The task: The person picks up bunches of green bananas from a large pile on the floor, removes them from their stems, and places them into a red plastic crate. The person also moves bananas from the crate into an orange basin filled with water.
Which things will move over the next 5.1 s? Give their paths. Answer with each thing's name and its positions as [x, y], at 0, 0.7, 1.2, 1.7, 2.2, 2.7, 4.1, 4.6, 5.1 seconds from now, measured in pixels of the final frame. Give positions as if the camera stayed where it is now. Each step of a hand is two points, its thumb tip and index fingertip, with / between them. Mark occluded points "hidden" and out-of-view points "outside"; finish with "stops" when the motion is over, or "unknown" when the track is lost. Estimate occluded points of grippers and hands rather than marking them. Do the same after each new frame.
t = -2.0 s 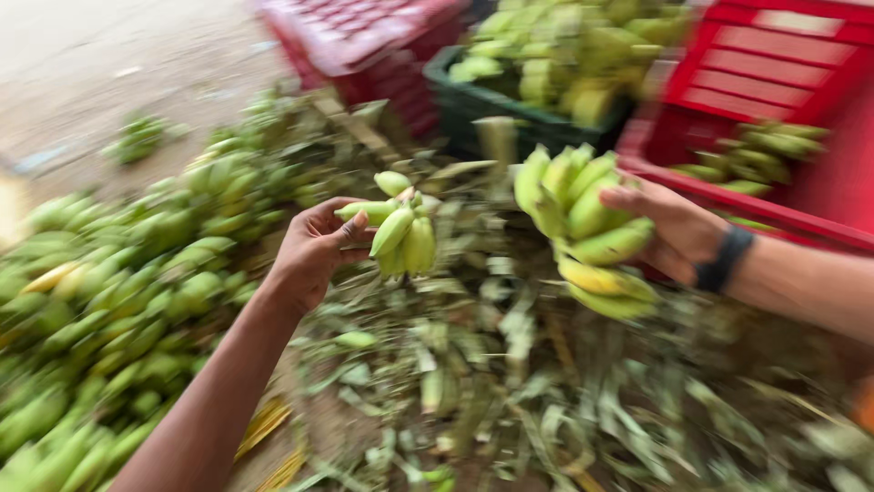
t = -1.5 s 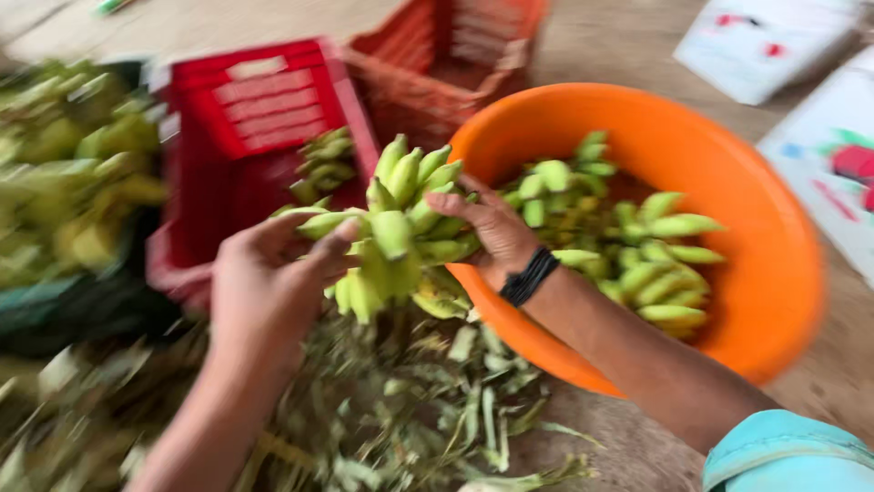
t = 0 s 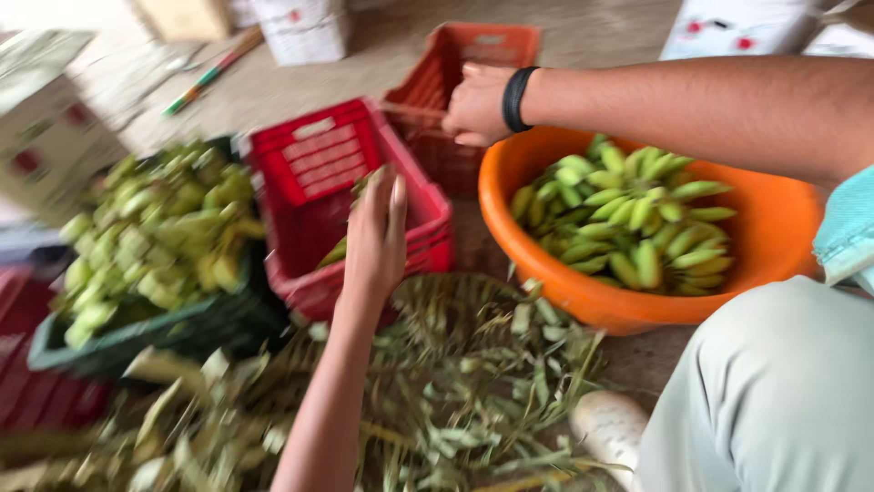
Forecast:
green banana bunch: hidden hidden hidden hidden hidden hidden [614, 186] [610, 169] [600, 165]
left hand: [402, 185]/[392, 169] [542, 187]/[535, 178] [542, 197]/[535, 187] [548, 206]/[556, 197] [562, 194]/[561, 193] [559, 185]/[563, 181] [618, 203]/[610, 171] [578, 140]/[581, 139] [544, 150]/[547, 150]
right hand: [470, 142]/[473, 135] [579, 173]/[577, 168] [610, 185]/[605, 189] [627, 207]/[614, 195] [620, 185]/[612, 175] [595, 184]/[594, 185] [606, 175]/[600, 178] [617, 173]/[602, 166] [624, 167]/[618, 162]

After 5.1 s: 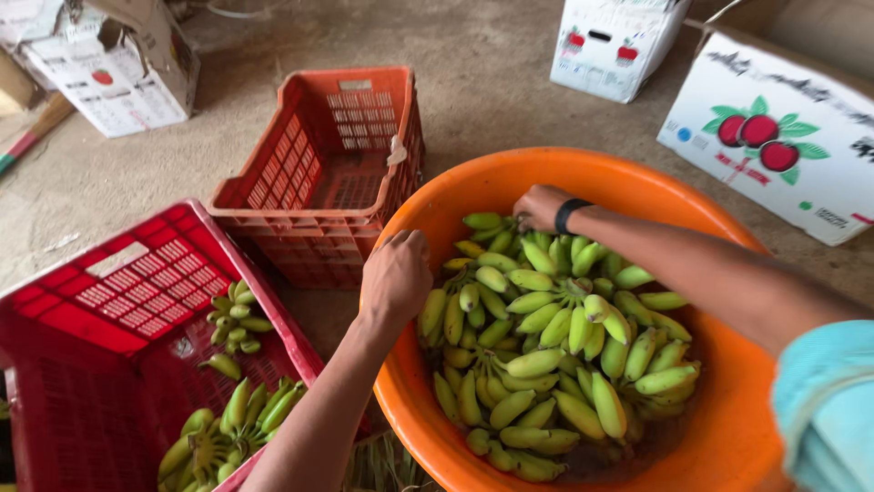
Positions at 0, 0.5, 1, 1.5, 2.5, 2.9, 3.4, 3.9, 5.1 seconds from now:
green banana bunch: [498, 232] [526, 169] [383, 218] [496, 238] [149, 335] [176, 460] [136, 473] stops
yellow and green banana bunch: [467, 256] [467, 256] [467, 256] [467, 256] [467, 256] [467, 256] [470, 261] [441, 272] [491, 245]
left hand: [416, 257]/[420, 254] [426, 238]/[407, 215] [414, 262]/[355, 158] [488, 255]/[436, 185] [171, 346]/[117, 351] [181, 427]/[133, 421] [252, 280]/[225, 279] [323, 263]/[324, 250] [462, 242]/[452, 239]
right hand: [527, 221]/[519, 215] [548, 157]/[535, 143] [415, 199]/[403, 182] [506, 212]/[491, 202] [481, 236]/[493, 224] [499, 257]/[504, 246] [473, 262]/[477, 252] [459, 236]/[459, 244] [499, 229]/[479, 219]

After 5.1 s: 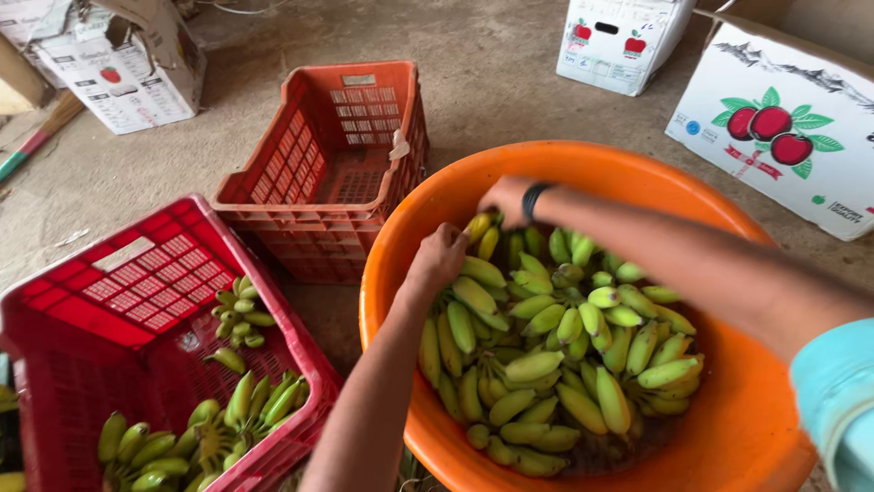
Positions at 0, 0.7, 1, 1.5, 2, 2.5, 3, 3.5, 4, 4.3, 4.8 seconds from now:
yellow and green banana bunch: [494, 238] [487, 250] [489, 212] [401, 217] [224, 329] [266, 415] stops
fan-shaped green banana bunch: [464, 307] [464, 307] [464, 307] [464, 307] [464, 307] [464, 307] [469, 297] [483, 216] [495, 276] [501, 258] [498, 270]
left hand: [465, 234]/[455, 232] [466, 237]/[467, 243] [482, 243]/[454, 205] [390, 222]/[373, 198] [189, 346]/[176, 309] [228, 303]/[227, 291] [471, 289]/[460, 273] [452, 218]/[450, 197] [480, 283]/[471, 252] [478, 260]/[473, 226] [478, 278]/[471, 242]
right hand: [503, 221]/[483, 212] [503, 238]/[473, 226] [496, 200]/[472, 180] [405, 207]/[388, 187] [251, 316]/[245, 296] [360, 264]/[354, 263] [475, 293]/[465, 261] [486, 203]/[479, 178] [506, 263]/[475, 246] [498, 223]/[485, 223] [507, 254]/[478, 245]

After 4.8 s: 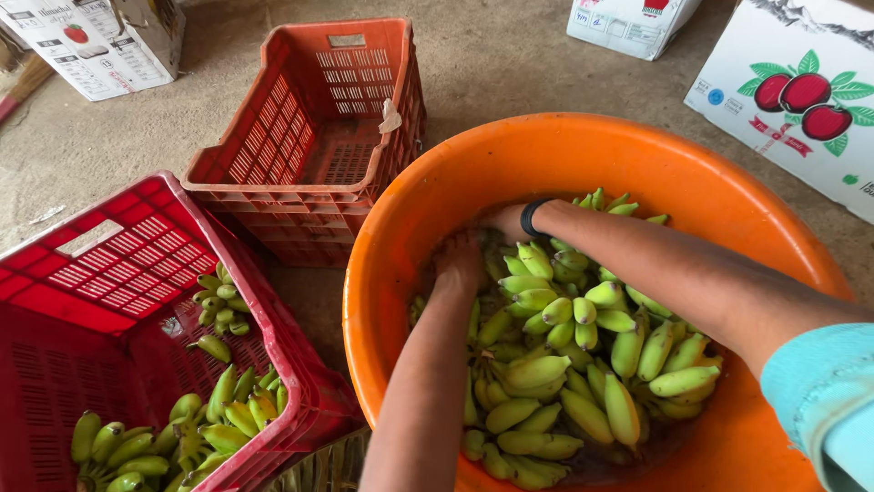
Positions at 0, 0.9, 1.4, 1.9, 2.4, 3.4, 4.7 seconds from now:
fan-shaped green banana bunch: [494, 256] [465, 204] [472, 217] [331, 246] [201, 371] [232, 344] [232, 344]
bunch of short green bananas: hidden hidden hidden hidden hidden [495, 320] [462, 226]
left hand: [473, 264]/[466, 225] [456, 219]/[442, 177] [452, 221]/[435, 187] [286, 248]/[272, 213] [147, 375]/[147, 353] [500, 336]/[478, 308] [451, 258]/[433, 223]
right hand: [504, 239]/[473, 228] [476, 176]/[472, 148] [463, 219]/[440, 178] [311, 229]/[290, 207] [184, 346]/[170, 331] [507, 306]/[516, 284] [487, 228]/[480, 207]

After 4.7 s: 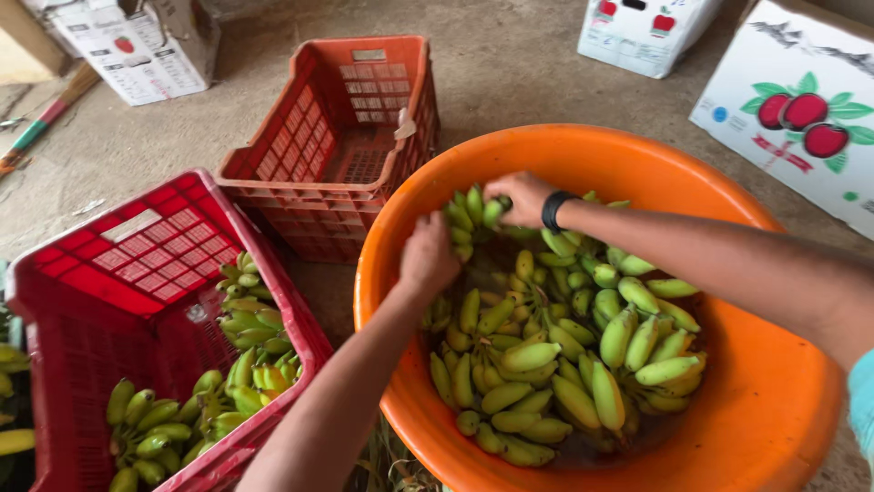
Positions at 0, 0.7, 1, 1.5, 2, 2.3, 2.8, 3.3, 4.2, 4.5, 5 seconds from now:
bunch of short green bananas: [472, 219] [483, 257] [493, 252] [490, 251] [463, 232] [464, 203] [463, 221] [423, 217] [226, 308] [167, 336] [167, 336]
left hand: [462, 248]/[445, 215] [479, 276]/[484, 242] [484, 249]/[472, 225] [473, 258]/[474, 222] [453, 234]/[441, 213] [449, 197]/[411, 167] [441, 241]/[412, 192] [416, 250]/[380, 213] [187, 299]/[163, 314] [298, 236]/[271, 221] [383, 264]/[381, 243]
right hand: [495, 221]/[489, 201] [499, 239]/[475, 231] [504, 242]/[493, 233] [506, 242]/[503, 240] [479, 192]/[489, 187] [476, 200]/[478, 163] [462, 214]/[430, 193] [400, 225]/[353, 211] [531, 285]/[523, 261] [486, 320]/[491, 292] [485, 366]/[507, 335]

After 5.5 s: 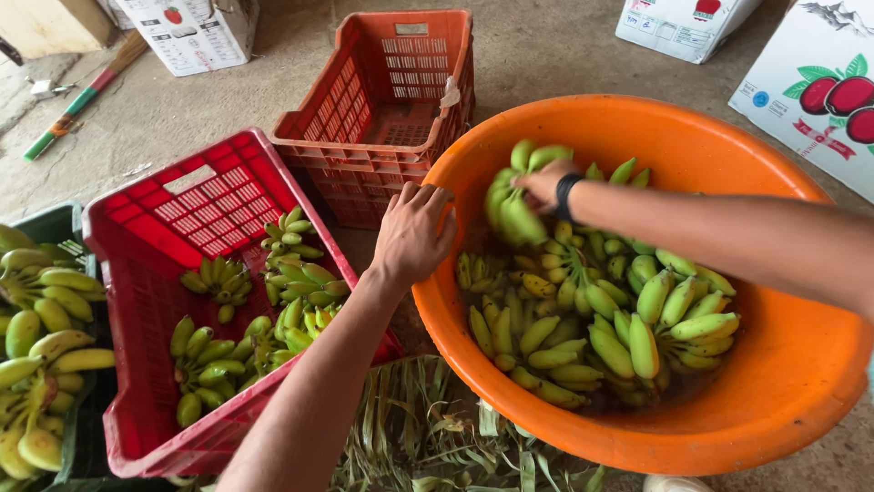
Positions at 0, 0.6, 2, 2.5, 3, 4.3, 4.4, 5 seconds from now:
plump green banana bunch: [522, 195] [514, 228] [522, 230] [531, 185] [506, 199] [242, 291] [227, 297] [227, 297]
left hand: [451, 216]/[447, 202] [500, 247]/[496, 242] [501, 208]/[500, 203] [519, 193]/[490, 145] [514, 218]/[486, 158] [251, 264]/[226, 242] [290, 237]/[287, 205] [485, 319]/[494, 293]
right hand: [512, 184]/[526, 191] [516, 215]/[509, 204] [535, 202]/[533, 208] [534, 179]/[523, 168] [518, 210]/[501, 188] [586, 207]/[589, 201] [591, 202]/[594, 195] [574, 254]/[559, 257]

